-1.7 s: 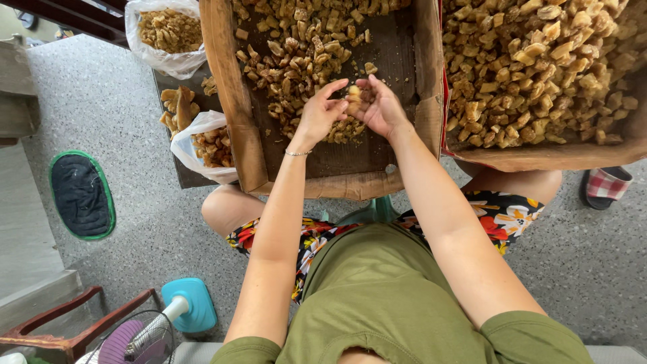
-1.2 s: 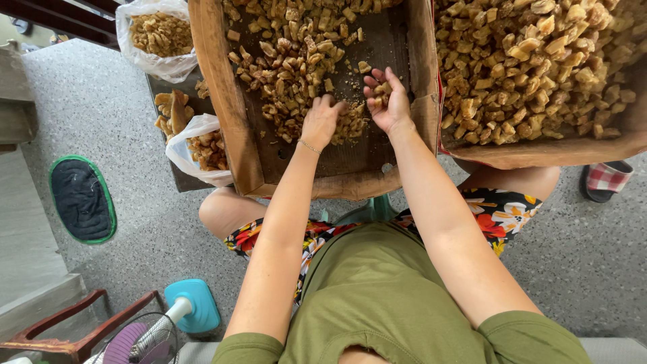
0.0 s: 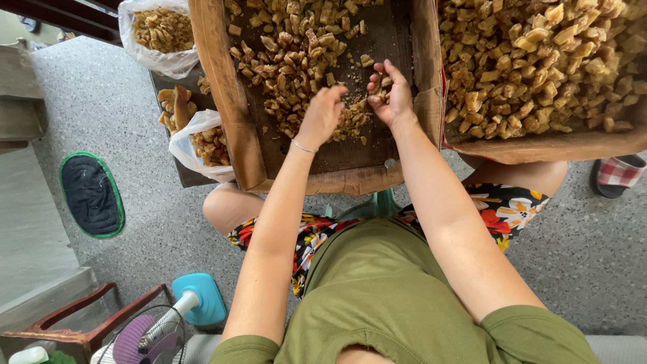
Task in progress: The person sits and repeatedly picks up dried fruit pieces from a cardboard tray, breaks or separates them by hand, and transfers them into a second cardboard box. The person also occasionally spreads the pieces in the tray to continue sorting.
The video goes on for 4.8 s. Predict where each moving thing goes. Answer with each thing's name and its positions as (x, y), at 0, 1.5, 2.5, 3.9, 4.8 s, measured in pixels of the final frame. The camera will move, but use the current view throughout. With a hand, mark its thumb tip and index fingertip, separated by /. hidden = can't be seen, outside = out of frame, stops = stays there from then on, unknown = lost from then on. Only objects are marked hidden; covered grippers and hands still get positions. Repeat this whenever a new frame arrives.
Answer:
handful of dried fruit pieces: (384, 88) (380, 86) (374, 87) (369, 90) (373, 82)
left hand: (342, 103)/(347, 88) (356, 120)/(359, 110) (318, 99)/(316, 94) (301, 79)/(300, 66) (314, 87)/(311, 71)
right hand: (387, 61)/(376, 66) (391, 60)/(380, 62) (377, 64)/(368, 65) (372, 71)/(364, 67) (386, 64)/(364, 58)

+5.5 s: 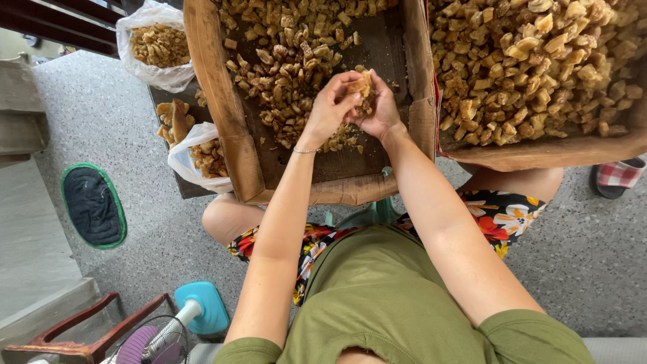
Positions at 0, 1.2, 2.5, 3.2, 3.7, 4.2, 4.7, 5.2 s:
left hand: (354, 96)/(356, 79) (358, 103)/(364, 74) (275, 123)/(269, 114) (301, 115)/(300, 104) (329, 123)/(327, 108) (314, 121)/(314, 114) (326, 113)/(336, 103) (341, 104)/(346, 89)
right hand: (373, 70)/(352, 78) (375, 70)/(356, 68) (424, 12)/(430, 5) (345, 113)/(345, 105) (360, 107)/(358, 98) (353, 115)/(347, 99) (358, 113)/(353, 101) (377, 88)/(365, 92)

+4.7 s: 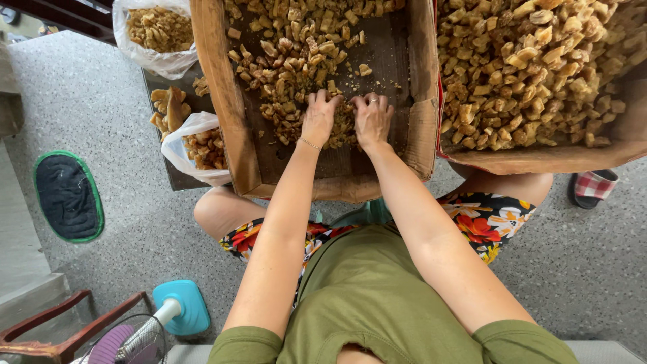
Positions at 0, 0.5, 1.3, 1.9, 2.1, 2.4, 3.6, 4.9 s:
handful of dried fruit pieces: hidden (364, 102) (364, 100) (361, 105) (373, 102) (390, 98) (381, 93) (360, 110)
left hand: (328, 109)/(338, 99) (346, 99)/(351, 84) (340, 102)/(342, 89) (329, 115)/(326, 106) (334, 140)/(323, 121) (333, 114)/(333, 108) (325, 118)/(331, 113) (303, 122)/(310, 112)
right hand: (359, 110)/(355, 98) (380, 86)/(368, 90) (383, 79)/(368, 83) (377, 81)/(359, 86) (383, 78)/(371, 80) (404, 78)/(394, 78) (393, 82)/(386, 66) (370, 89)/(361, 87)

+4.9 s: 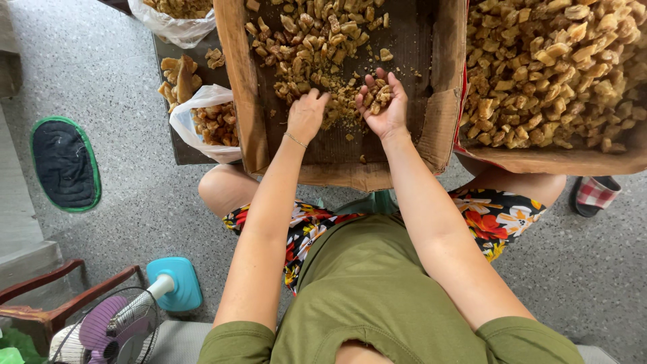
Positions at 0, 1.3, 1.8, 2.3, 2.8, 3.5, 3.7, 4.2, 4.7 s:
handful of dried fruit pieces: (378, 96) (379, 96) (367, 96) (396, 80) hidden hidden hidden hidden hidden
left hand: (317, 104)/(325, 94) (328, 111)/(328, 107) (330, 83)/(329, 67) (291, 102)/(286, 91) (296, 102)/(277, 87) (292, 87)/(294, 82) (274, 85)/(289, 80) (308, 63)/(311, 58) (309, 77)/(315, 73)
right hand: (391, 74)/(381, 72) (398, 77)/(382, 71) (386, 75)/(366, 71) (431, 51)/(404, 72) outside (370, 92)/(367, 88) (371, 88)/(366, 84) (370, 80)/(359, 83) (377, 79)/(367, 80)

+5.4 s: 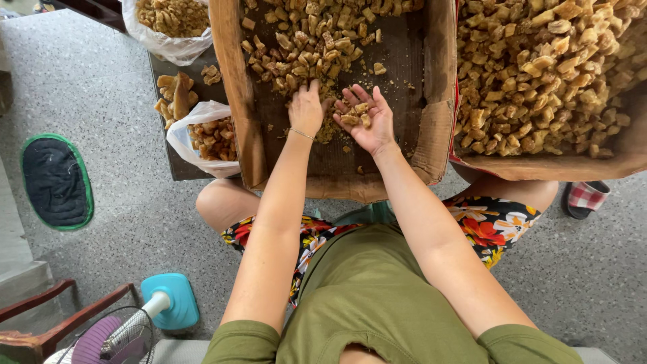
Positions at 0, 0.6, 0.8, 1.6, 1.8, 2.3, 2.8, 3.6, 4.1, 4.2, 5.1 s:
left hand: (325, 101)/(315, 84) (332, 99)/(334, 86) (322, 98)/(320, 84) (315, 127)/(310, 112) (315, 126)/(312, 114) (306, 124)/(298, 113) (287, 78)/(266, 62) (313, 88)/(319, 82) (321, 83)/(324, 69) (323, 90)/(328, 73) (338, 79)/(341, 60)
right hand: (378, 88)/(357, 86) (371, 90)/(352, 92) (372, 87)/(359, 90) (373, 91)/(363, 90) (374, 94)/(367, 95) (381, 91)/(368, 93) (384, 91)/(370, 92) (383, 88)/(361, 83) (379, 86)/(365, 83) (381, 85)/(364, 82) (379, 90)/(357, 82)

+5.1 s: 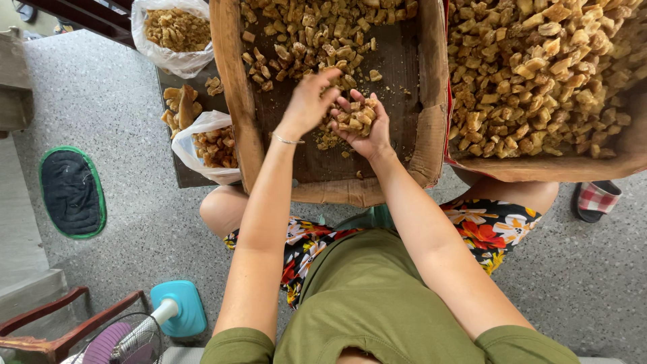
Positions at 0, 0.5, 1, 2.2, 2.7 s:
left hand: (334, 90)/(335, 72) (316, 105)/(316, 92) (296, 108)/(291, 99) (301, 115)/(305, 108) (327, 99)/(332, 82)
right hand: (375, 99)/(353, 92) (377, 96)/(363, 94) (371, 98)/(358, 93) (384, 92)/(370, 85) (377, 91)/(360, 88)

